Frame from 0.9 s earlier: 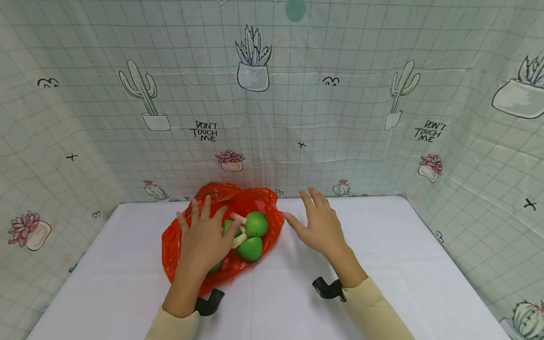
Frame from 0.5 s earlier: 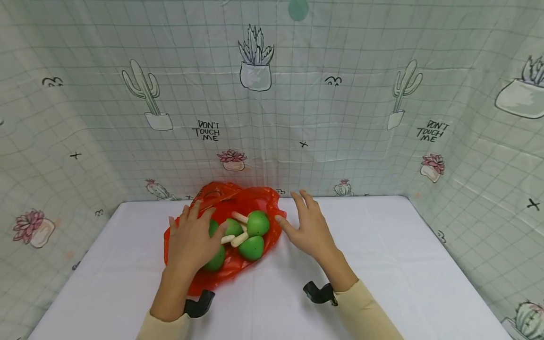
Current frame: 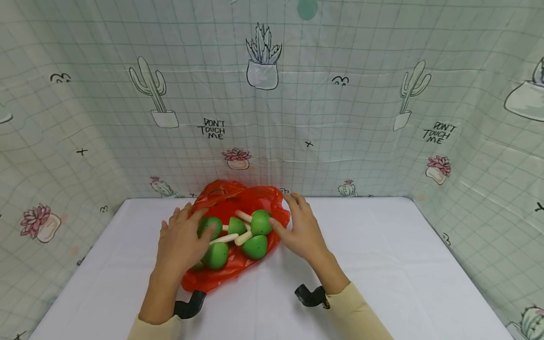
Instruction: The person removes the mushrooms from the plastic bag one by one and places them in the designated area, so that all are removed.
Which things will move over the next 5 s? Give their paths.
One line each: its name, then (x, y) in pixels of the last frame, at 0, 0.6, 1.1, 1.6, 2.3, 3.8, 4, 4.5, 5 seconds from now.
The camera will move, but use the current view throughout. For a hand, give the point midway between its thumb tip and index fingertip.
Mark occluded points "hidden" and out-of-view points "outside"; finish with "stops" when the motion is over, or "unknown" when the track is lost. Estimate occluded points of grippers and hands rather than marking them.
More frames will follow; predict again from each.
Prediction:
left hand: (213, 217) (202, 220) (197, 222) stops
right hand: (279, 206) (267, 210) (267, 213) (268, 216) (266, 221) (267, 217) (269, 215) (270, 214) (272, 212)

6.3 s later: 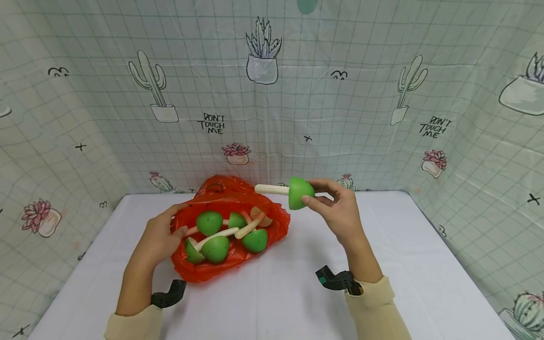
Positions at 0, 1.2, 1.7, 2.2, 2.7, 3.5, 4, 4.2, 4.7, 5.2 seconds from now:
green-capped toy mushroom: (293, 192) (318, 199) (324, 207) (331, 214) stops
right hand: (306, 191) (329, 196) (335, 204) (341, 212) (345, 212) (345, 212) (349, 211) (354, 207) (355, 197) (327, 194)

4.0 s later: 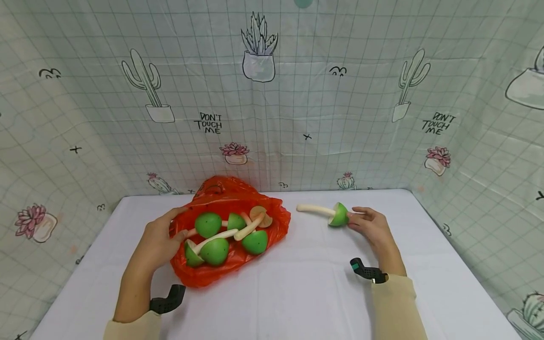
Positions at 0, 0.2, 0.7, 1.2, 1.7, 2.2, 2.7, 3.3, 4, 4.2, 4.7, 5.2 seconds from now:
right hand: (351, 211) (355, 207) (356, 196) (327, 193) (299, 201) (277, 211) (261, 221) (247, 226) (240, 232) (238, 233) (240, 236) (242, 228)

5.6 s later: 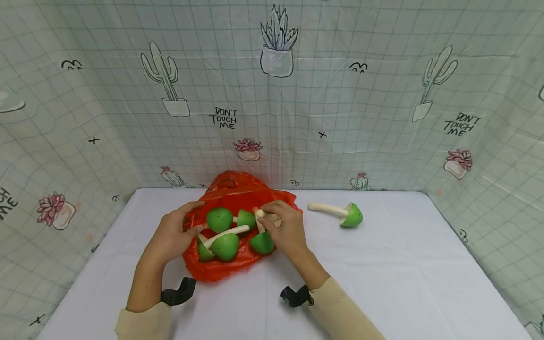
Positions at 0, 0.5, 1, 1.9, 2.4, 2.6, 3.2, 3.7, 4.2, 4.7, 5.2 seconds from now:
green-capped toy mushroom: (269, 217) (270, 214) (265, 215) (291, 215) (319, 206) (324, 204) (323, 208) (318, 215) (322, 216) (329, 220) (332, 224)
right hand: (261, 213) (271, 204) (269, 203) (304, 193) (333, 183) (337, 183) (335, 188) (327, 194) (338, 193) (353, 200) (360, 212)

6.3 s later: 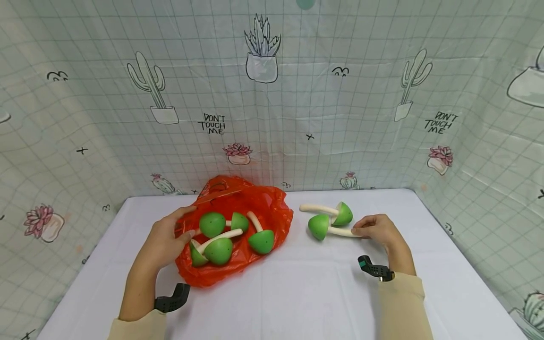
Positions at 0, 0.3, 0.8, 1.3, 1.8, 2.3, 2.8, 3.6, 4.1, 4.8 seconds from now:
right hand: (353, 230) (353, 231) (356, 225) (348, 206) (324, 201) (290, 212) (278, 218) (267, 231) (263, 238) (262, 243)

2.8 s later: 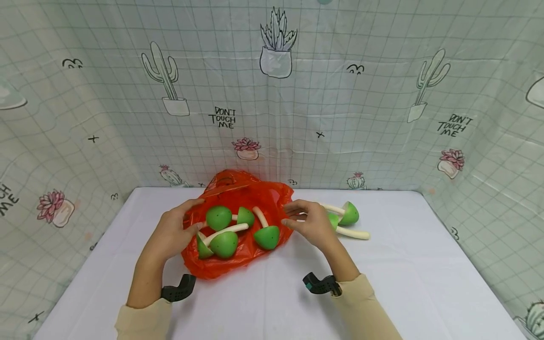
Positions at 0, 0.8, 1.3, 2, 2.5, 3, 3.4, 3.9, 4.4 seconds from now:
green-capped toy mushroom: (266, 231) (266, 231) (266, 231) (264, 232) (266, 226) (283, 216) (323, 197) (363, 194) (372, 206)
right hand: (285, 214) (273, 227) (269, 234) (268, 239) (272, 234) (292, 224) (330, 206) (367, 203) (374, 212)

